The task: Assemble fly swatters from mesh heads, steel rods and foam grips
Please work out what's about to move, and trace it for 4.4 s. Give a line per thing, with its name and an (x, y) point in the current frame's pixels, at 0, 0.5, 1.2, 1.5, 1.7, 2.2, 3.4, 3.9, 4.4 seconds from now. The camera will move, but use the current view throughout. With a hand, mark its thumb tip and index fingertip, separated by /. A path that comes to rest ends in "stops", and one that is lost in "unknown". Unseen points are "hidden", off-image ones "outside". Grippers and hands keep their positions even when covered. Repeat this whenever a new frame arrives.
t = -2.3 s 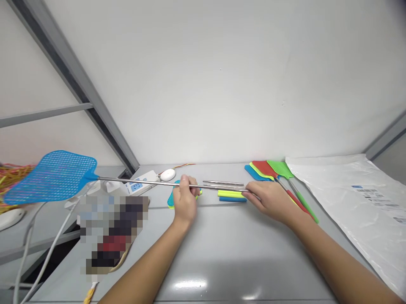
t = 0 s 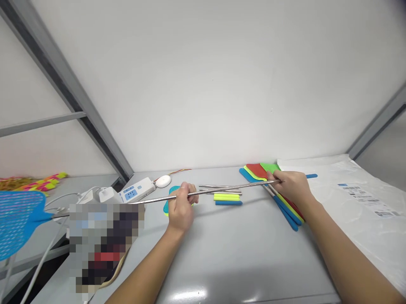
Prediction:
blue telescopic fly swatter: (159, 199) (175, 204) (190, 191) (191, 187) (202, 184) (215, 182) (247, 182) (258, 182) (241, 180)
left hand: (185, 183)/(188, 204) (193, 188)/(200, 208) (155, 175)/(168, 192) (128, 180)/(149, 184) (116, 185)/(135, 183) (133, 175)/(146, 180) (168, 177)/(174, 189) (177, 182)/(184, 195) (167, 178)/(174, 185)
right hand: (269, 175)/(280, 186) (251, 187)/(262, 195) (241, 195)/(246, 196) (244, 191)/(250, 193) (246, 189)/(252, 192) (251, 187)/(264, 192) (254, 186)/(268, 192) (259, 183)/(273, 190) (257, 182)/(268, 189)

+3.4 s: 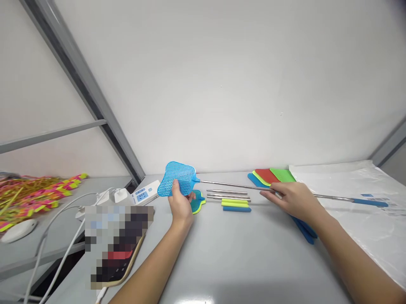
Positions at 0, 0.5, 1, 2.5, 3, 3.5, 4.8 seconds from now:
blue telescopic fly swatter: (257, 188) (268, 188) (251, 185) (220, 182) (222, 192) (185, 181) (219, 192)
left hand: (177, 180)/(183, 192) (185, 186)/(192, 199) (177, 181)/(183, 189) (159, 177)/(169, 175) (191, 184)/(194, 181) (149, 177)/(153, 176) (195, 184)/(204, 186)
right hand: (264, 192)/(279, 199) (269, 190)/(285, 197) (267, 189)/(279, 196) (265, 189)/(276, 196) (251, 198)/(256, 202) (259, 194)/(260, 179) (246, 207)/(249, 210)

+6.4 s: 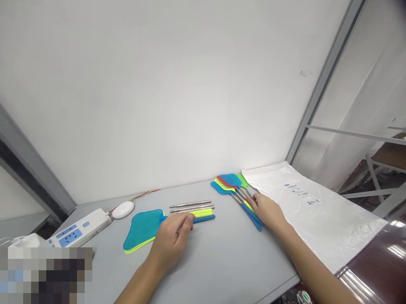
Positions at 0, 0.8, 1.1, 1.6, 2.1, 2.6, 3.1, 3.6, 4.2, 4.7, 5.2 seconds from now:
blue mesh swatter head: (145, 229) (154, 226) (160, 223) (151, 223) (164, 262) (183, 292) (177, 280) (177, 273) stops
steel telescopic rod: (190, 203) (190, 203) (190, 203) (190, 203) (190, 203) (193, 206) (194, 205) (196, 202) (210, 178) (215, 186) (215, 187)
blue foam grip: (203, 219) (203, 219) (203, 219) (203, 219) (203, 219) (203, 219) (203, 219) (203, 219) (203, 223) (199, 222) (207, 235)
left hand: (191, 220)/(195, 228) (160, 217)/(160, 202) (169, 222)/(170, 217) (167, 220)/(169, 223) (172, 212)/(174, 219) (205, 239)/(196, 247) (201, 235)/(194, 240) (196, 229)/(194, 225) (194, 226)/(193, 224) (193, 217)/(192, 216) (207, 225)/(203, 222)
right hand: (248, 197)/(254, 205) (199, 225)/(199, 224) (200, 228)/(200, 228) (201, 226)/(201, 226) (206, 206)/(204, 206) (209, 202)/(209, 204) (208, 202)/(210, 205) (211, 197)/(212, 201) (213, 191)/(207, 188) (203, 203)/(202, 209) (203, 207)/(201, 217)

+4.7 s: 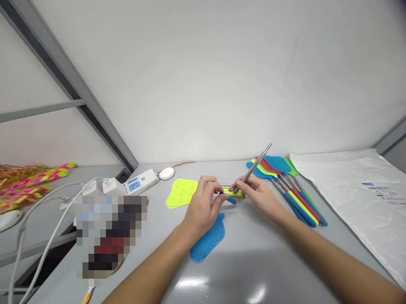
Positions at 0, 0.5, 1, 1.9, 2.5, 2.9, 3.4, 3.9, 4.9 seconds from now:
steel telescopic rod: (254, 166) (255, 167) (253, 170) (238, 189) (250, 187) (249, 192) (250, 199) (252, 200) (265, 184)
blue foam grip: (230, 199) (238, 214) (231, 203) (226, 198) (222, 195) (215, 200) (220, 206) (223, 206) (249, 196)
left hand: (225, 195)/(224, 194) (240, 206)/(235, 202) (239, 206)/(237, 200) (234, 203)/(242, 200) (218, 192)/(219, 192) (183, 175)/(213, 182) (188, 180)/(217, 188) (195, 182)/(221, 191) (237, 212)/(231, 218)
right hand: (237, 183)/(235, 188) (237, 187)/(234, 197) (232, 193)/(230, 202) (231, 195)/(229, 192) (247, 178)/(241, 188) (247, 176)/(240, 195) (242, 184)/(237, 204) (242, 186)/(237, 206) (262, 166)/(264, 182)

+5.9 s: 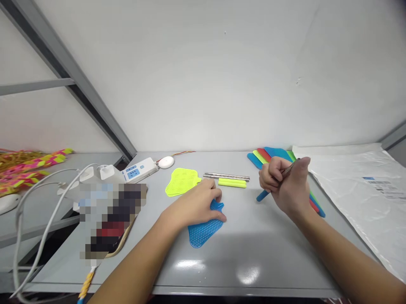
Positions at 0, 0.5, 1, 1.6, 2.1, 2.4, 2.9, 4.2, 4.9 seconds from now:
blue mesh swatter head: (204, 225) (215, 229) (199, 219) (201, 224) (203, 225) (203, 231) (205, 187) (202, 181) (190, 165)
steel telescopic rod: (287, 171) (273, 172) (243, 203) (242, 191) (242, 191) (241, 199) (246, 187) (234, 185) (232, 173)
blue foam grip: (265, 193) (257, 199) hidden hidden hidden hidden hidden hidden (251, 179)
left hand: (227, 220)/(219, 204) (233, 208)/(227, 202) (220, 190)/(219, 197) (226, 200)/(226, 205) (226, 201)/(227, 207) (227, 209)/(226, 212) (190, 161)/(218, 172) (211, 174)/(212, 174) (166, 150)/(183, 153)
right hand: (308, 155)/(282, 180) (262, 164)/(265, 188) (233, 195)/(247, 205) (239, 181)/(249, 188) (241, 180)/(250, 187) (244, 186)/(248, 195) (246, 185)/(255, 189) (238, 188)/(242, 192) (244, 179)/(250, 184)

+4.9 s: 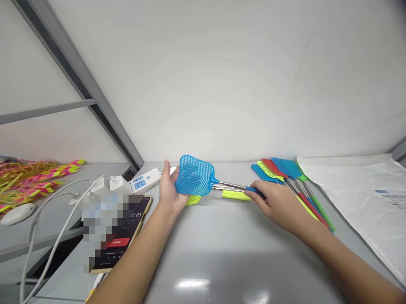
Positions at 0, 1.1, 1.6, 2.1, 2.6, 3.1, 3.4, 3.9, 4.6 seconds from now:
blue mesh swatter head: (195, 177) (203, 171) (192, 165) (206, 169) (207, 168) (205, 166) (203, 171) stops
steel telescopic rod: (236, 186) (228, 200) (222, 204) (228, 199) (230, 201) (229, 202) (230, 204) (233, 200) (230, 198)
blue foam grip: (256, 192) (259, 245) (257, 252) (258, 249) (261, 249) (264, 255) (271, 259) (274, 251) (260, 242)
left hand: (173, 162)/(188, 165) (217, 181)/(226, 193) (200, 172)/(213, 178) (214, 180)/(230, 185) (221, 183)/(236, 199) (207, 170)/(221, 171) (215, 177)/(226, 184) (218, 178)/(231, 186) (226, 184)/(238, 197)
right hand: (249, 191)/(255, 197) (227, 205)/(234, 220) (226, 209)/(237, 227) (228, 204)/(237, 222) (229, 203)/(237, 220) (231, 204)/(233, 222) (232, 205)/(235, 224) (231, 201)/(234, 219) (228, 197)/(235, 215)

